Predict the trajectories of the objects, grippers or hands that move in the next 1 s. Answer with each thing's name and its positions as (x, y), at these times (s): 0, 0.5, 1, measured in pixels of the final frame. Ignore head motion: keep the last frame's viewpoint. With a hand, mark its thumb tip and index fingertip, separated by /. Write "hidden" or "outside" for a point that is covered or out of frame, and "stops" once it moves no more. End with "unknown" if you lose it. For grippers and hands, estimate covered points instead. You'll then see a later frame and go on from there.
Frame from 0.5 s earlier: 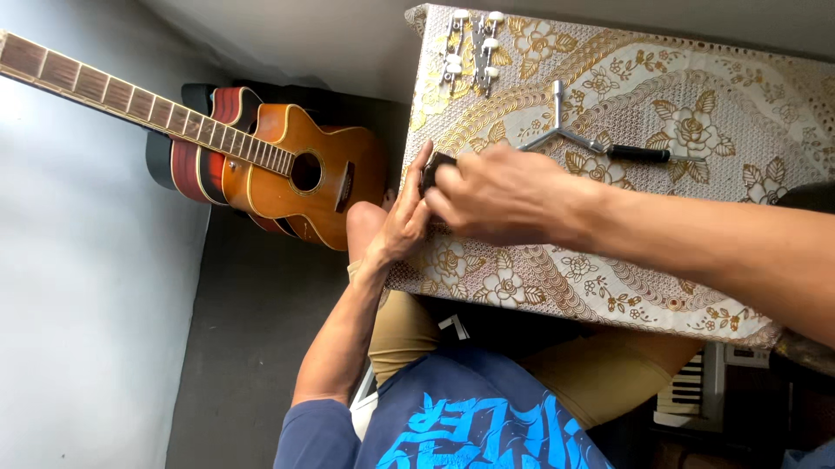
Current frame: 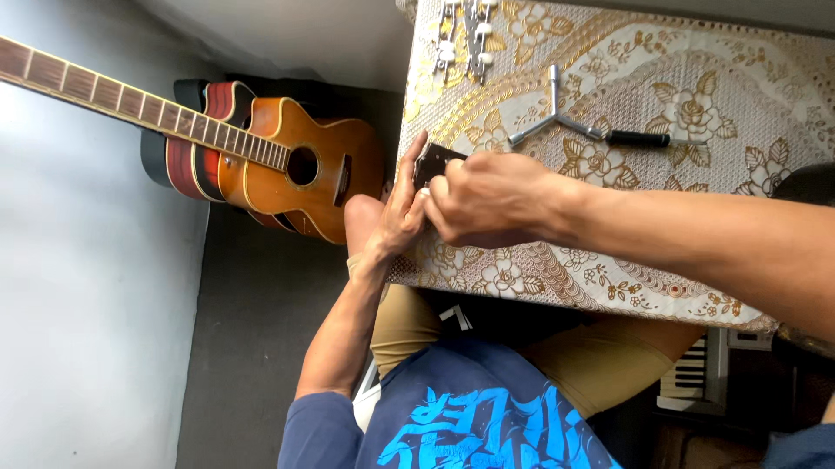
left hand: (426, 192)/(423, 136) (426, 190)/(433, 129) (473, 203)/(429, 127)
right hand: (460, 206)/(457, 201) (521, 184)/(520, 188) (532, 200)/(544, 203)

